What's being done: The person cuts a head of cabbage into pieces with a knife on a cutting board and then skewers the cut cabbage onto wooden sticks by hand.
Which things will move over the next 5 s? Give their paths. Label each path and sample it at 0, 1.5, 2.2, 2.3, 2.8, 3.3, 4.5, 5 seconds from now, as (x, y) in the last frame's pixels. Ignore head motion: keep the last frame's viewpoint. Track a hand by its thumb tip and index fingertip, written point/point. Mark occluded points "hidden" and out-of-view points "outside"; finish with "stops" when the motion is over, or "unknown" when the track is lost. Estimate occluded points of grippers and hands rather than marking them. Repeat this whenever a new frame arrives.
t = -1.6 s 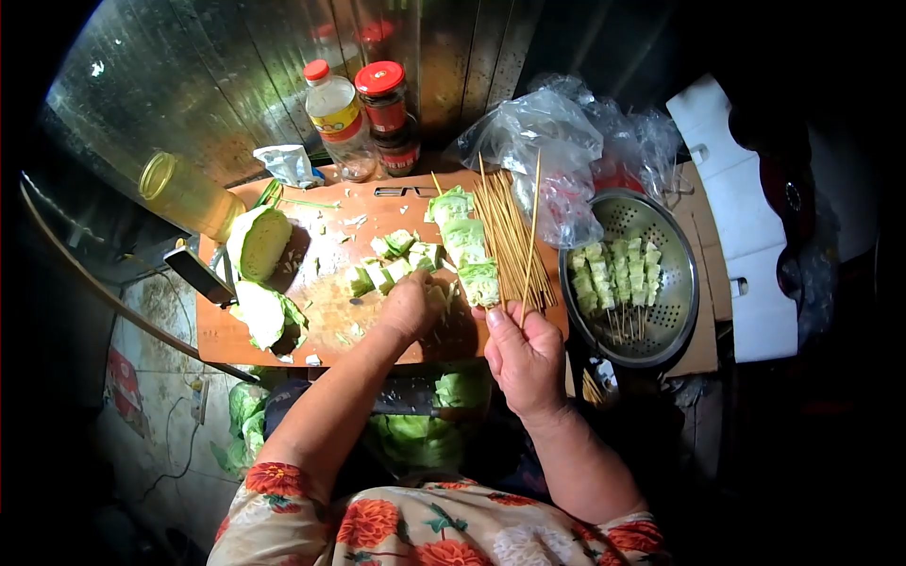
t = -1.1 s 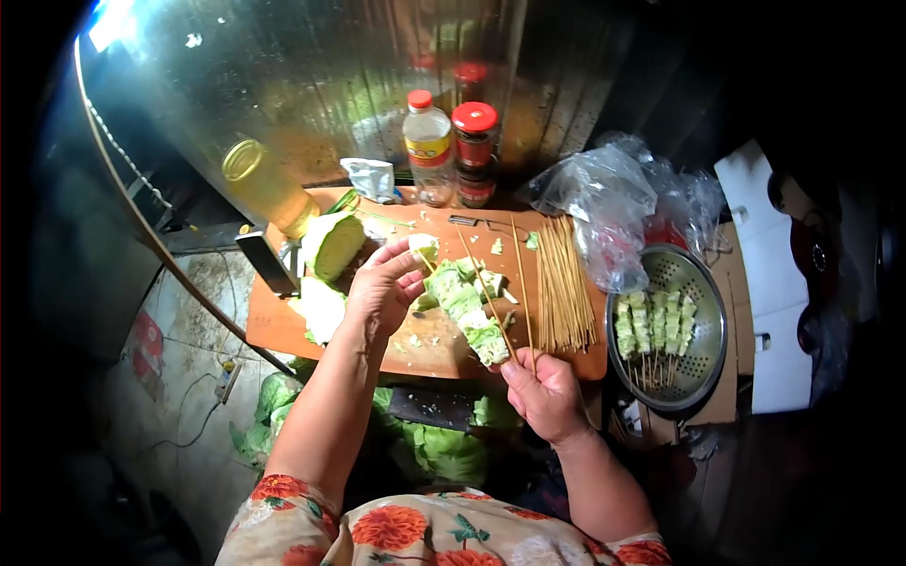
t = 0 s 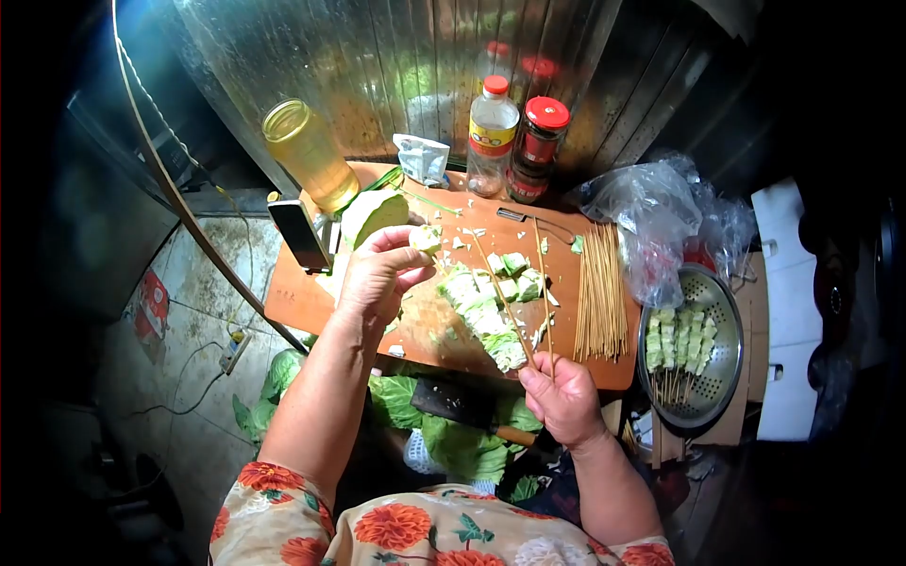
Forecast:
wooden skewer with cabbage: (478, 314) (486, 316) (494, 306) (497, 308) (483, 320) (553, 303) (705, 345) (710, 341)
wooden skewer: (503, 299) (507, 303) (515, 292) (514, 292) (495, 297) hidden hidden (623, 267)
bare wooden skewer: (545, 297) (550, 309) (551, 296) (549, 301) (521, 305) hidden (717, 345) hidden
cabbage piece: (426, 239) (455, 258) (468, 258) (475, 259) (465, 273) (533, 252) (707, 321) (712, 318)
left hand: (420, 250)/(415, 232) (445, 267)/(443, 248) (445, 262)/(452, 244) (458, 261)/(460, 246) (438, 263)/(432, 260) (443, 252)/(442, 230) (537, 312)/(538, 279) (446, 260)/(442, 251)
right hand: (525, 371)/(515, 376) (519, 381)/(514, 388) (524, 369)/(516, 376) (521, 369)/(512, 374) (500, 372)/(498, 382) (561, 356)/(556, 371) (702, 372)/(698, 375) (642, 326)/(630, 320)

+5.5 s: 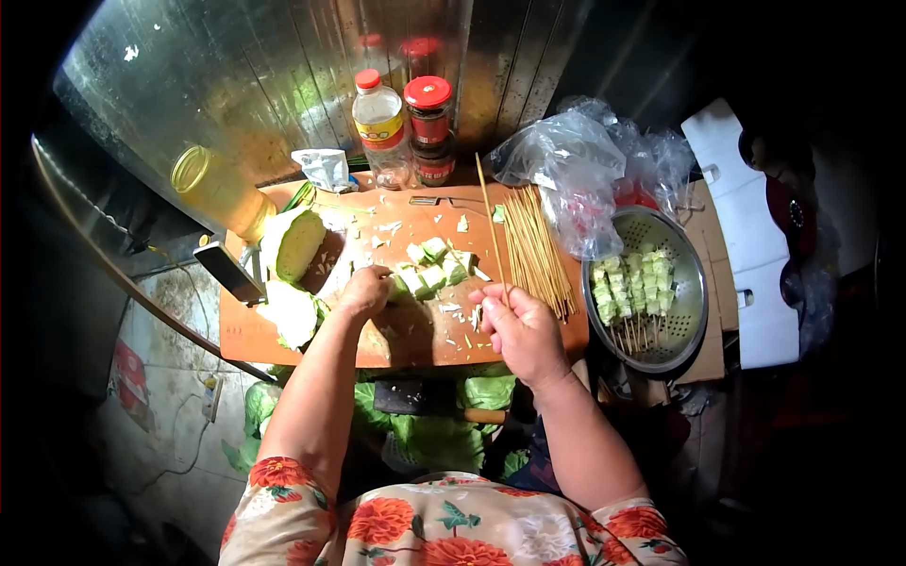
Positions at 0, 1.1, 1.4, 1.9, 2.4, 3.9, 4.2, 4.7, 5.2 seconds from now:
wooden skewer: (491, 231) (373, 290) (379, 287) (421, 270) (451, 248) (461, 254) stops
bare wooden skewer: hidden (415, 287) (418, 283) (448, 257) (490, 239) (500, 246) (504, 248) stops
cabbage piece: (392, 287) (339, 244) (344, 244) (429, 296) (463, 277) (475, 285) stops
left hand: (390, 282)/(387, 276) (338, 253)/(336, 231) (351, 255)/(341, 232) (421, 299)/(422, 287) (385, 251)/(385, 243) (426, 265)/(423, 261) (433, 277)/(432, 268) (433, 272)/(421, 269) (397, 252)/(395, 248)
right hand: (490, 300)/(474, 299) (426, 350)/(415, 351) (425, 347)/(416, 346) (443, 331)/(439, 331) (476, 306)/(462, 309) (491, 314)/(477, 317) unknown

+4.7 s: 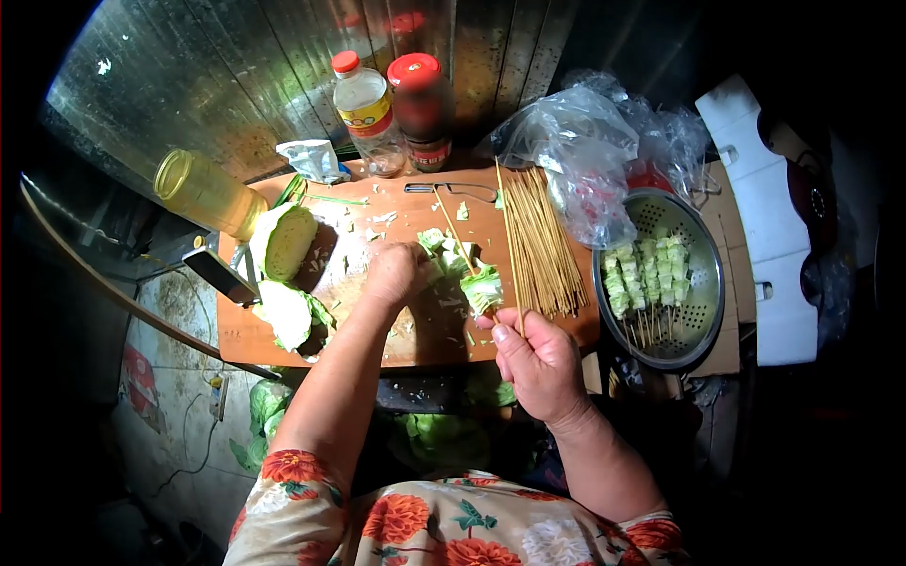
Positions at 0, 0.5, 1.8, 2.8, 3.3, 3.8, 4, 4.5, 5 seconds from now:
wooden skewer: (464, 253) (460, 253) (456, 259) (461, 261) (458, 261) (459, 262) (461, 260) (458, 261) (401, 274)
bare wooden skewer: (510, 246) (506, 247) (499, 248) (504, 249) (501, 250) (500, 251) (506, 250) (501, 250) (448, 267)
cabbage piece: (481, 290) (478, 290) (474, 295) (479, 294) (477, 296) (477, 295) (480, 294) (475, 296) (430, 312)
cabbage piece: hidden (413, 279) (413, 279) hidden hidden hidden hidden hidden (360, 210)
left hand: (430, 266)/(417, 263) (391, 246)/(390, 241) (395, 279)/(396, 267) (432, 266)/(418, 260) (434, 273)/(419, 268) (437, 289)/(430, 271) (442, 294)/(430, 267) (445, 291)/(435, 269) (356, 215)/(354, 201)
right hand: (498, 327)/(484, 327) (495, 328)/(481, 329) (490, 332)/(478, 331) (494, 333)/(483, 330) (492, 332)/(482, 331) (493, 333)/(481, 332) (497, 332)/(485, 331) (492, 334)/(480, 332) (452, 348)/(441, 348)

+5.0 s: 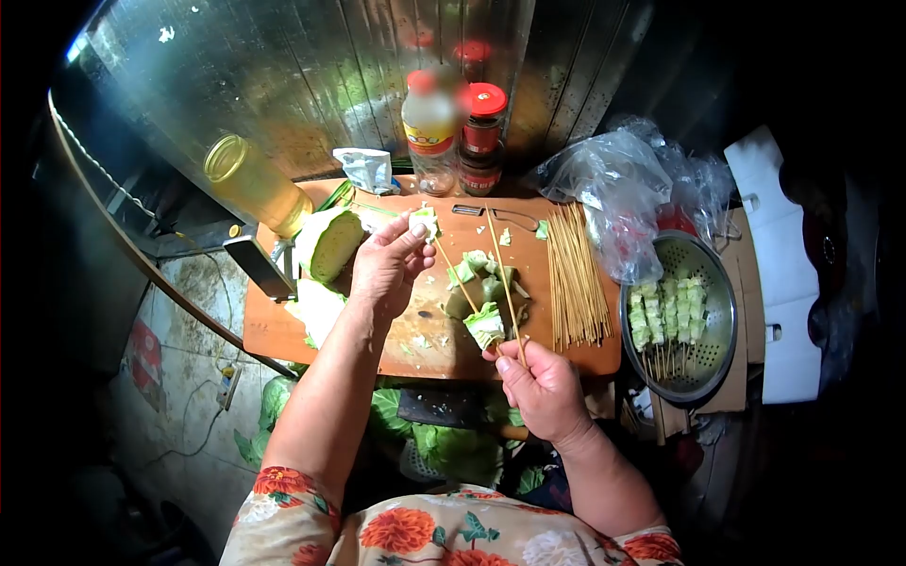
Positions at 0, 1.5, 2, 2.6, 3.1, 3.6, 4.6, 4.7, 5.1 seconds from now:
wooden skewer: (462, 287) (432, 302) (451, 306) (466, 295) (493, 284) (501, 284) (455, 296) stops
bare wooden skewer: (505, 286) (469, 301) (488, 285) (512, 276) (542, 275) (548, 276) (500, 289) (493, 289) (492, 293)
cabbage piece: (484, 325) (453, 340) (465, 333) (479, 320) (506, 314) (513, 315) (478, 331) stops
cabbage piece: (423, 224) (407, 249) (442, 285) (471, 293) (495, 285) (501, 285) (460, 303) stops
cabbage piece: hidden hidden hidden (454, 304) (454, 304) (457, 305) (425, 245) (419, 239) (415, 232)
left hand: (420, 228)/(414, 214) (385, 244)/(394, 231) (421, 270)/(430, 262) (434, 270)/(441, 249) (449, 299)/(449, 289) (460, 314)/(447, 299) (413, 247)/(415, 235) (407, 240)/(409, 228) (413, 242)/(405, 219)
right hand: (503, 360)/(490, 359) (472, 374)/(467, 370) (476, 366)/(468, 366) (492, 350)/(481, 348) (519, 345)/(501, 344) (526, 348)/(508, 347) (494, 360)/(480, 361) (489, 362)/(474, 362) (488, 363)/(473, 365)

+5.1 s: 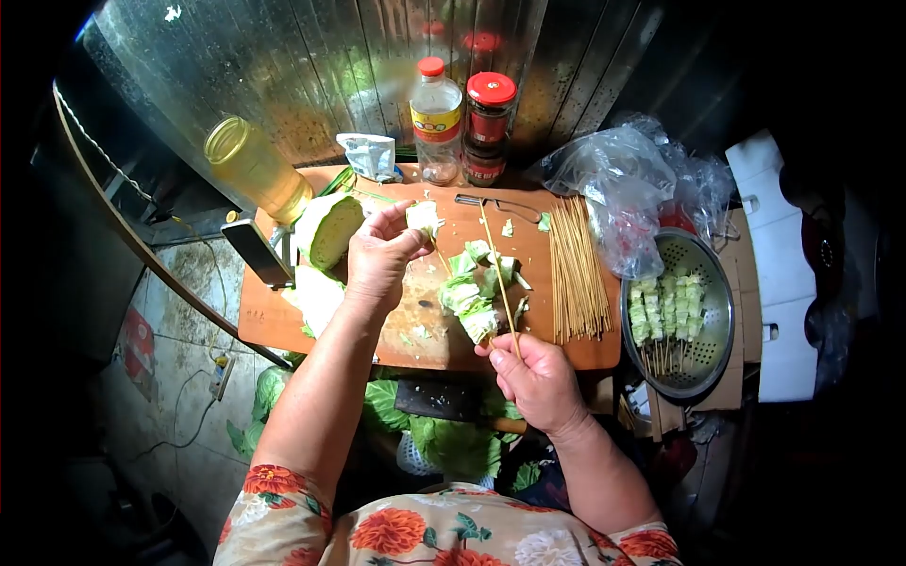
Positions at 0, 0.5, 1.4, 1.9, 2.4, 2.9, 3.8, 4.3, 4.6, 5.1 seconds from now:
wooden skewer: (457, 287) (467, 284) (531, 264) (542, 268) (543, 268) (549, 268) (535, 269) (531, 270) (530, 269) (480, 286)
bare wooden skewer: (500, 280) (518, 274) (581, 264) (590, 268) (590, 268) (597, 269) (582, 266) (575, 266) (573, 265) (524, 280)
cabbage piece: (480, 323) (487, 322) (543, 298) (552, 302) (553, 303) (560, 302) (546, 303) (541, 303) (540, 303) (499, 322)
cabbage piece: (462, 294) (473, 291) (533, 269) (543, 271) (544, 273) (550, 270) (535, 271) (530, 272) (529, 272) (482, 292)
cabbage piece: (422, 218) (447, 231) (527, 238) (539, 239) (540, 240) (547, 239) (532, 237) (526, 238) (525, 238) (472, 261)
cabbage piece: hidden hidden (471, 254) (471, 255) (474, 254) (487, 249) (462, 264) (460, 262) (465, 262) (443, 220)
left hand: (420, 228)/(412, 205) (440, 242)/(435, 219) (485, 288)/(475, 288) (457, 263)/(453, 262) (461, 250)/(449, 250) (487, 243)/(467, 239) (461, 253)/(455, 256) (461, 264)/(454, 260) (461, 267)/(454, 264) (438, 228)/(433, 214)
right hand: (495, 352)/(479, 354) (499, 352)/(486, 352) (554, 331)/(536, 328) (562, 336)/(545, 335) (565, 337)/(549, 333) (571, 335)/(553, 332) (558, 339)/(541, 335) (553, 340)/(537, 337) (550, 342)/(538, 337) (514, 356)/(502, 357)

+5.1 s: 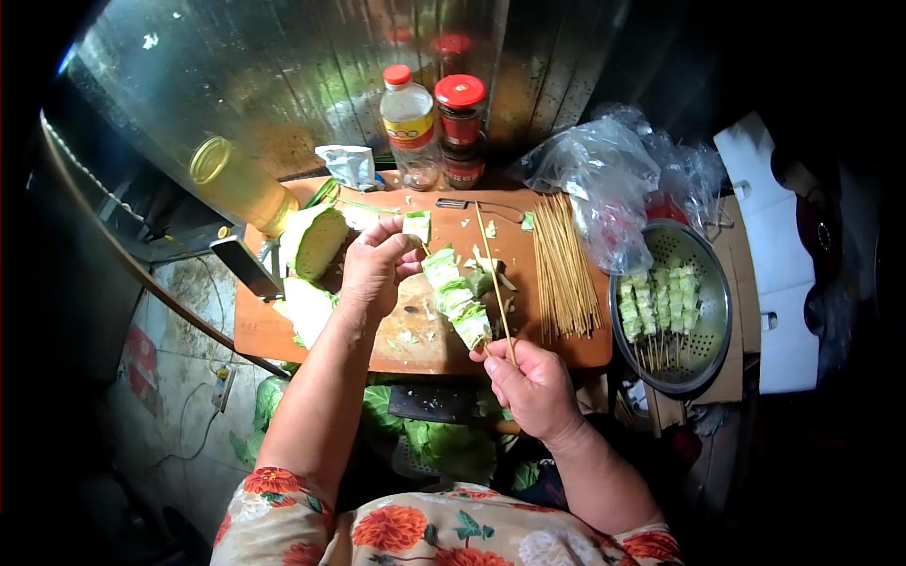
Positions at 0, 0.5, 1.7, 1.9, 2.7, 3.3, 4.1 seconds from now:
wooden skewer: (452, 291) (400, 294) (370, 301) (371, 301) (396, 308) (588, 244) (661, 301)
bare wooden skewer: (495, 283) (461, 286) (439, 299) (443, 301) (444, 295) (618, 252) (670, 299)
cabbage piece: (473, 327) (425, 336) (394, 345) (391, 345) (416, 351) (592, 282) (663, 316)
cabbage piece: (454, 297) (407, 307) (378, 317) (377, 318) (402, 324) (589, 254) (662, 302)
cabbage piece: (440, 267) (393, 275) (362, 286) (363, 285) (388, 293) (587, 227) (660, 290)
cabbage piece: (416, 226) (382, 233) (359, 255) (358, 253) (381, 262) (578, 197) (658, 277)
left hand: (411, 235)/(406, 221) (376, 245)/(367, 225) (342, 224)/(382, 233) (340, 226)/(381, 240) (356, 236)/(404, 250) (421, 270)/(433, 260) (479, 317)/(488, 304)
right hand: (488, 361)/(477, 362) (454, 367)/(443, 366) (439, 373)/(432, 376) (437, 374)/(431, 380) (444, 371)/(429, 377) (590, 311)/(567, 303) (664, 333)/(659, 332)

